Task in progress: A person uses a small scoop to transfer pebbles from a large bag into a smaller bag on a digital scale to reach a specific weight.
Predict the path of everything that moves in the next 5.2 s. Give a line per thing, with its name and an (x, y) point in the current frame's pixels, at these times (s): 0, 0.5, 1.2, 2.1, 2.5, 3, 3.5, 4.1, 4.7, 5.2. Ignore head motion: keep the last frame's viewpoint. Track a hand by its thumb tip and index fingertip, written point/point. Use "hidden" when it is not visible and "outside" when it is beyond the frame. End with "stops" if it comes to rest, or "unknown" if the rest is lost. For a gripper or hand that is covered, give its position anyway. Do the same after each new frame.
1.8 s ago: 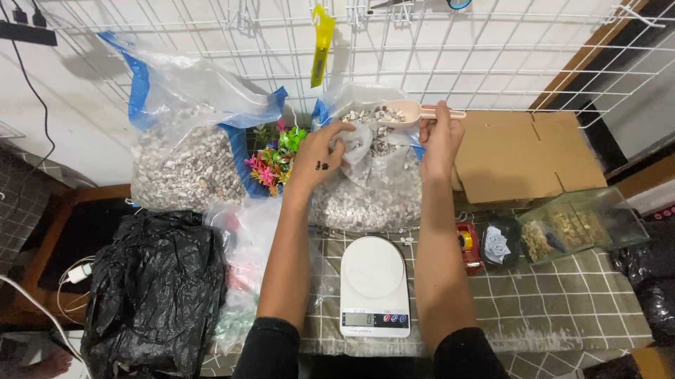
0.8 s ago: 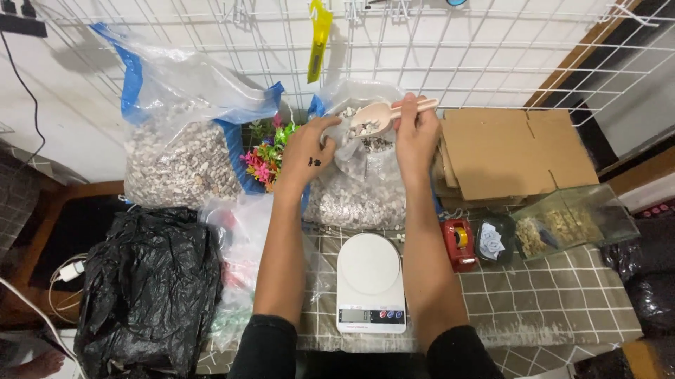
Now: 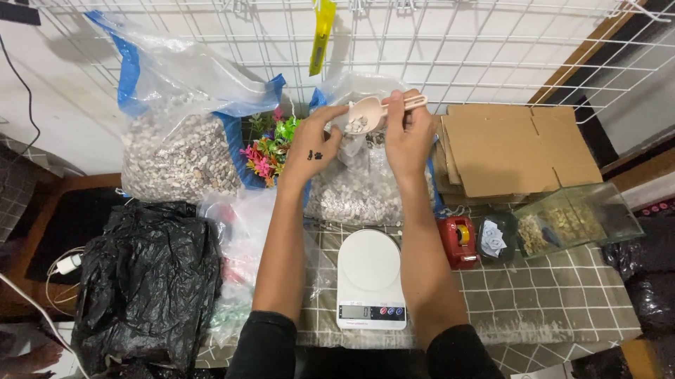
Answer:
pale pink plastic scoop: (373, 113) (357, 124) (345, 116) (376, 137) (378, 126) (391, 126) (379, 124) (370, 125) (363, 128) (362, 121)
small clear plastic bag of pebbles: (350, 147) (348, 151) (305, 123) (329, 132) (341, 149) (344, 141) (350, 148) (349, 157) stops
left hand: (332, 127)/(350, 108) (330, 121)/(328, 107) (291, 96)/(298, 91) (320, 100)/(326, 109) (341, 107)/(345, 109) (338, 127)/(340, 111) (334, 130)/(350, 117) (332, 129)/(351, 111) (331, 128)/(348, 110) (340, 128)/(352, 109)
right hand: (400, 93)/(383, 107) (366, 113)/(361, 123) (360, 130)/(348, 125) (388, 132)/(388, 133) (394, 132)/(392, 134) (410, 125)/(411, 133) (398, 123)/(398, 130) (389, 120)/(390, 129) (377, 126)/(383, 132) (368, 124)/(379, 128)

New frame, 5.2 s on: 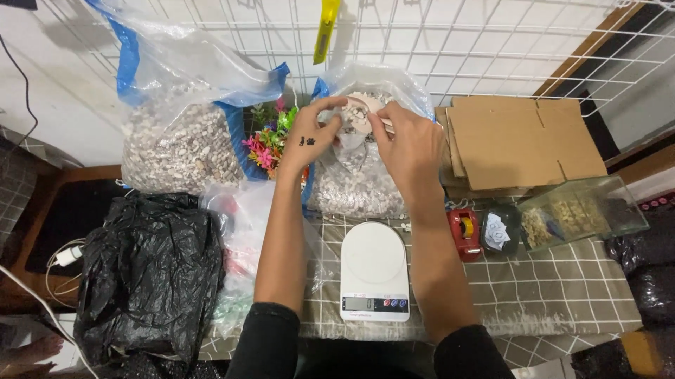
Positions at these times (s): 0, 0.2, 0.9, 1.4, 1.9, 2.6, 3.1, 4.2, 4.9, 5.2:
pale pink plastic scoop: (365, 113) (361, 108) (382, 142) (395, 127) (403, 148) (415, 196) stops
small clear plastic bag of pebbles: (351, 147) (350, 141) (353, 144) (360, 150) (374, 176) (384, 220) (395, 220) (379, 255) (384, 245) (381, 237)
left hand: (342, 120)/(354, 101) (331, 115)/(344, 101) (340, 120)/(349, 115) (339, 121)/(354, 118) (347, 153)/(353, 141) (376, 249)/(334, 193) (389, 290)/(359, 228) (342, 222)/(341, 196) (386, 208)/(389, 197) (401, 255)/(388, 207)
right hand: (371, 117)/(382, 121) (368, 121)/(374, 120) (387, 151)/(389, 145) (397, 158)/(391, 148) (397, 180)/(390, 161) (391, 232)/(397, 204) (401, 234)/(413, 201) (432, 221)/(431, 203) (394, 261)/(402, 231) (376, 258)/(391, 228)

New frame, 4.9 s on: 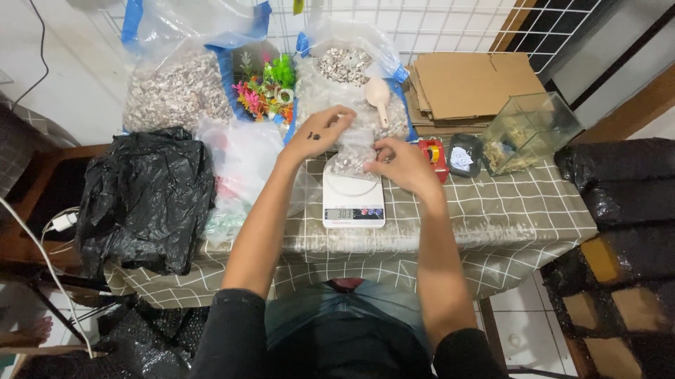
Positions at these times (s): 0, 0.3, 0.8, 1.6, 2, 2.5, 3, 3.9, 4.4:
small clear plastic bag of pebbles: (355, 151) (353, 145) (371, 57) (367, 56) (368, 52) (366, 54) (358, 60) (367, 64) (346, 143)
left hand: (354, 114)/(358, 113) (369, 154)/(359, 122) (368, 52)/(357, 50) (364, 70)/(368, 71) (364, 67)/(363, 67) (367, 65)/(368, 67) (362, 80)/(364, 85) (363, 69)/(352, 61) (335, 141)/(338, 124)
right hand: (366, 170)/(373, 149) (351, 171)/(364, 149) (365, 58)/(384, 33) (362, 52)/(367, 34) (364, 53)/(362, 25) (362, 50)/(362, 30) (355, 68)/(365, 34) (372, 60)/(383, 42) (334, 99)/(323, 90)

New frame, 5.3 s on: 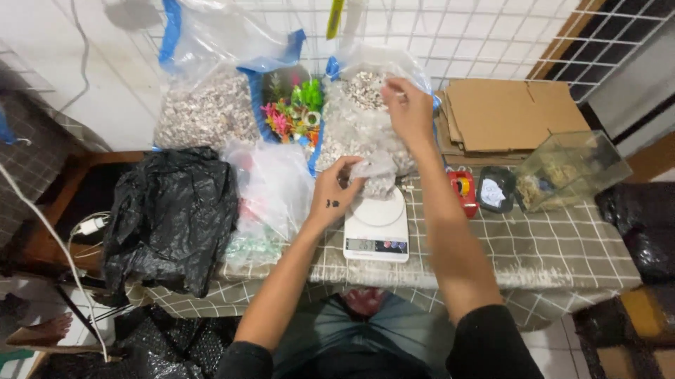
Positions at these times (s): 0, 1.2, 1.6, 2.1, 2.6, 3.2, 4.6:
small clear plastic bag of pebbles: (376, 175) (375, 164) (396, 80) (403, 71) (403, 74) (404, 73) (387, 175)
left hand: (364, 175)/(362, 162) (371, 173)/(360, 140) (392, 88)/(375, 84) (396, 90)/(393, 96) (397, 84)/(394, 90) (402, 88)/(400, 97) (374, 173)/(377, 155)
right hand: (383, 92)/(386, 82) (372, 184)/(383, 172) (398, 88)/(422, 55) (401, 63)/(415, 50) (392, 78)/(412, 59) (393, 80)/(405, 60) (401, 180)/(409, 135)

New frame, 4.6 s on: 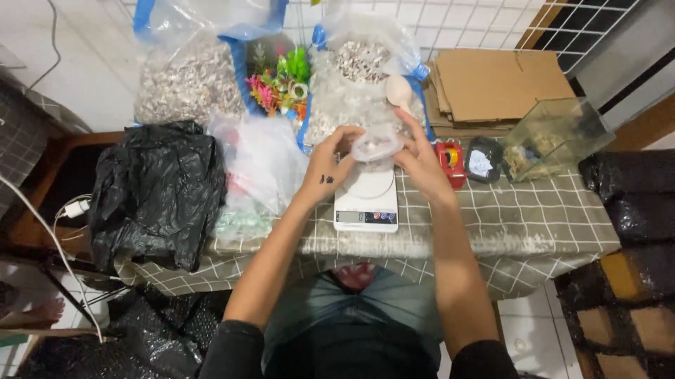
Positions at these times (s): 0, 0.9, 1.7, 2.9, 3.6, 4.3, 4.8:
pale pink plastic scoop: (399, 93) (401, 97) (397, 149) (396, 155) (393, 154) (382, 149) (396, 149)
small clear plastic bag of pebbles: (377, 148) (373, 159) (360, 163) (375, 165) (366, 166) (363, 161) (371, 162)
left hand: (363, 147)/(366, 129) (372, 118)/(380, 114) (355, 115)/(355, 124) (390, 133)/(385, 133) (361, 177)/(358, 145) (364, 177)/(357, 140) (375, 150)/(378, 149)
right hand: (391, 154)/(399, 108) (396, 107)/(414, 94) (419, 148)/(413, 134) (405, 145)/(411, 154) (397, 148)/(401, 148) (389, 142)/(391, 145) (409, 140)/(411, 144)

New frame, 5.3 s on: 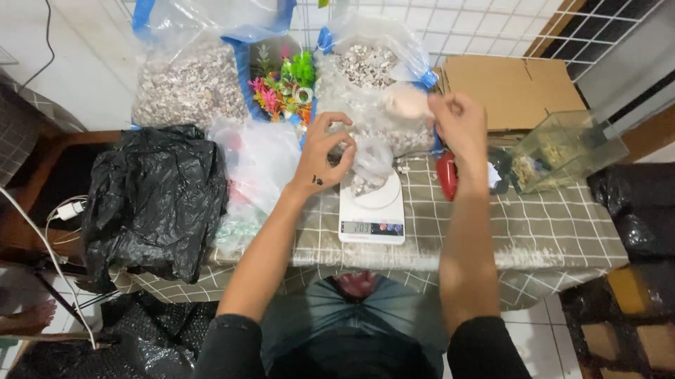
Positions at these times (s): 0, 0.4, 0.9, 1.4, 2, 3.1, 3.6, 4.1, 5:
pale pink plastic scoop: (412, 103) (407, 61) (439, 133) (408, 155) (413, 149) (422, 84) (451, 145) (409, 155) (414, 151)
small clear plastic bag of pebbles: (369, 166) (369, 166) (369, 166) (380, 170) (385, 166) (381, 169) (381, 169) (381, 169) (388, 170)
left hand: (352, 144)/(350, 151) (331, 125)/(337, 127) (353, 143)/(357, 138) (382, 196)/(375, 136) (392, 190)/(394, 141) (331, 133)/(336, 128) (345, 138)/(351, 138) (368, 186)/(375, 144) (379, 167)/(390, 157)
right hand: (429, 96)/(433, 108) (419, 75)/(417, 67) (474, 116)/(480, 111) (422, 133)/(430, 126) (436, 136)/(441, 134) (434, 91)/(442, 87) (509, 128)/(505, 126) (443, 131)/(436, 128) (445, 136)/(443, 141)

